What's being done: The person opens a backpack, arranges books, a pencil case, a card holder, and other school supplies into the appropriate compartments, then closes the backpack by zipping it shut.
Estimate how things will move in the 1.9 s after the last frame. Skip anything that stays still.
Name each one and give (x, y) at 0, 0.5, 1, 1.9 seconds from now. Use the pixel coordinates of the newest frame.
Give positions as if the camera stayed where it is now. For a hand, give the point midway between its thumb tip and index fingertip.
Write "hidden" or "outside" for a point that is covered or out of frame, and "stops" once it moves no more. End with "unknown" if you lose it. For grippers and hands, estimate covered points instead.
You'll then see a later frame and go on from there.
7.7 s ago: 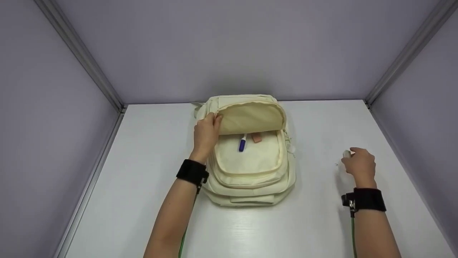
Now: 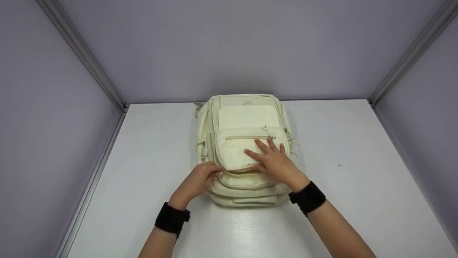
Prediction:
left hand: (223, 171) (232, 176) (235, 173) (234, 165)

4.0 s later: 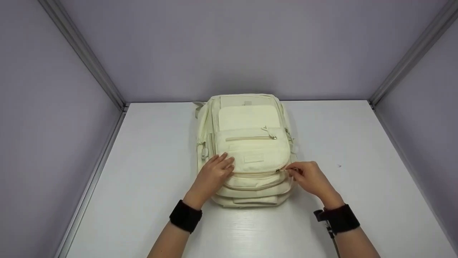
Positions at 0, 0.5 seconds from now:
right hand: (286, 169) (294, 157)

